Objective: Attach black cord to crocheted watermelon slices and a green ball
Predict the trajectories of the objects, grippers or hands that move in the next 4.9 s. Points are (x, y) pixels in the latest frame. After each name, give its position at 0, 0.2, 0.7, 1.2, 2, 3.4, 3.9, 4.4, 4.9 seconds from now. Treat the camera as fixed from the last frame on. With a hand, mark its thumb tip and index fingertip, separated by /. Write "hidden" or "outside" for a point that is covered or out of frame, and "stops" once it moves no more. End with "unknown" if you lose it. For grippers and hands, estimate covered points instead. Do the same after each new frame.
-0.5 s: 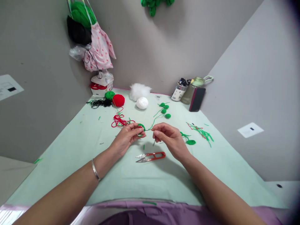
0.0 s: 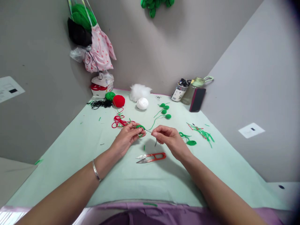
crocheted watermelon slice: (141, 129) (142, 130) (144, 131) (146, 131) (148, 131) (149, 136) (147, 136) (144, 130) (145, 131)
left hand: (144, 129)/(140, 126) (145, 130)/(141, 127) (146, 130)/(143, 128) (148, 132)/(144, 131) (148, 131)/(146, 130) (151, 136)/(148, 134) (149, 136)/(147, 134) (146, 130)/(143, 126) (147, 132)/(143, 130)

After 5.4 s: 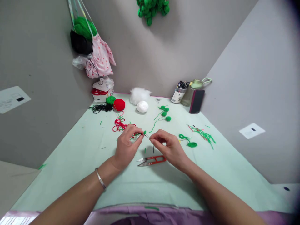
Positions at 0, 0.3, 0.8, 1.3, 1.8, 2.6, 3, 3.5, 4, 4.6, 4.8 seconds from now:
crocheted watermelon slice: (143, 134) (139, 133) (141, 135) (144, 133) (145, 134) (146, 135) (146, 135) (148, 137) stops
left hand: (144, 135)/(144, 135) (139, 134)/(145, 133) (140, 135)/(143, 135) (146, 133)/(147, 134) (146, 133)/(146, 136) (146, 134)/(147, 138) (146, 134)/(148, 138) (147, 136)/(150, 139) (148, 137)/(151, 139) (149, 137)/(147, 137) (149, 137)/(146, 137)
right hand: (153, 140)/(151, 143) (158, 137)/(152, 137) (161, 136)/(154, 134) (162, 134)/(155, 135) (164, 136)/(157, 139) (162, 136)/(156, 138) (162, 137)/(156, 139) (160, 136)/(155, 139) (159, 137)/(154, 140) (155, 136)/(154, 137) (155, 137)/(152, 136)

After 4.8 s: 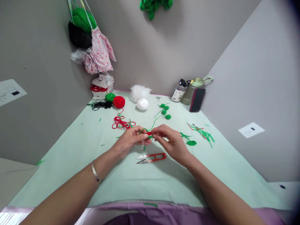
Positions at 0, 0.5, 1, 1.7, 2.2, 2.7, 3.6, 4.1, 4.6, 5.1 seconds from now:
crocheted watermelon slice: (149, 135) (147, 136) (148, 137) (144, 133) (139, 129) (137, 130) (142, 134) (142, 136) (144, 137) (144, 140)
orange thread snips: (152, 158) (152, 158) (152, 158) (152, 158) (152, 158) (151, 158) (155, 130) (163, 123) (152, 137) (152, 139)
sewing needle: hidden hidden hidden hidden (160, 130) (156, 132) (148, 135) hidden hidden hidden
left hand: (149, 135)/(146, 135) (148, 137)/(144, 138) (150, 135)/(144, 138) (146, 131)/(139, 135) (142, 128)/(138, 126) (140, 127)/(138, 125) (146, 137)/(146, 134) (147, 133)/(144, 134) (147, 131)/(145, 134) (148, 133)/(146, 135)
right hand: (155, 135)/(152, 134) (150, 146)/(145, 144) (148, 148)/(144, 148) (150, 141)/(146, 142) (163, 124)/(164, 125) (156, 158)/(153, 152) (148, 137)/(149, 139) (162, 124)/(155, 128) (152, 138)/(153, 142) (152, 138)/(153, 143)

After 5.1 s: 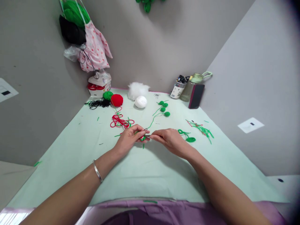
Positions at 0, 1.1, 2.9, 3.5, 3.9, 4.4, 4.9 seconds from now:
crocheted watermelon slice: (142, 138) (132, 129) stops
orange thread snips: (150, 137) (149, 148) (152, 147) stops
left hand: (146, 131)/(144, 133) (151, 139)/(148, 140) (151, 139)/(146, 144) (137, 137)/(135, 137) (106, 97)/(103, 97) (103, 98)/(102, 99) (103, 98)/(102, 99)
right hand: (151, 136)/(152, 141) (148, 142)/(144, 137) (189, 119)/(184, 128) (159, 124)/(158, 127) (160, 123)/(161, 126) (136, 109)/(134, 113) (106, 93)/(106, 95)

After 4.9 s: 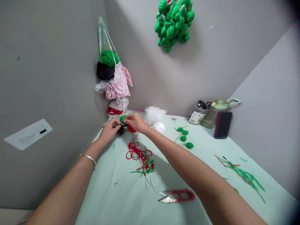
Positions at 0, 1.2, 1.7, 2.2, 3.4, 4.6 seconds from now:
long black cord: (123, 124) (187, 128) (192, 220) (188, 218) outside (163, 220)
tangled black yarn bundle: (120, 130) (113, 128) (115, 133) (120, 131) (119, 129) (120, 134)
left hand: (122, 125)/(120, 125) (111, 128)/(113, 129) (110, 133)/(113, 127) (123, 133)/(123, 131) (118, 125)/(122, 123) (128, 126)/(126, 119)

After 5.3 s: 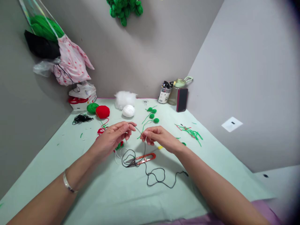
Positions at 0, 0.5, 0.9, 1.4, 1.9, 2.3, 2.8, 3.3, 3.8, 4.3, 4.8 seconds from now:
long black cord: (146, 167) (148, 172) stops
left hand: (128, 124)/(132, 133) (129, 135)/(132, 138) (138, 143)/(139, 151) (136, 144)/(136, 152) (132, 148)/(138, 137) (132, 148)/(139, 138) (132, 148)/(140, 138) (132, 147)/(139, 136) (131, 147)/(138, 136) (128, 149)/(138, 138) (131, 147)/(137, 140)
right hand: (144, 133)/(143, 141) (148, 141)/(147, 144) (144, 138)/(144, 137) (142, 144)/(140, 145) (142, 142)/(138, 144) (140, 144)/(135, 147) (141, 144)/(136, 146) (140, 143)/(136, 146) (139, 143)/(135, 146) (137, 143)/(138, 149) (139, 141)/(140, 147)

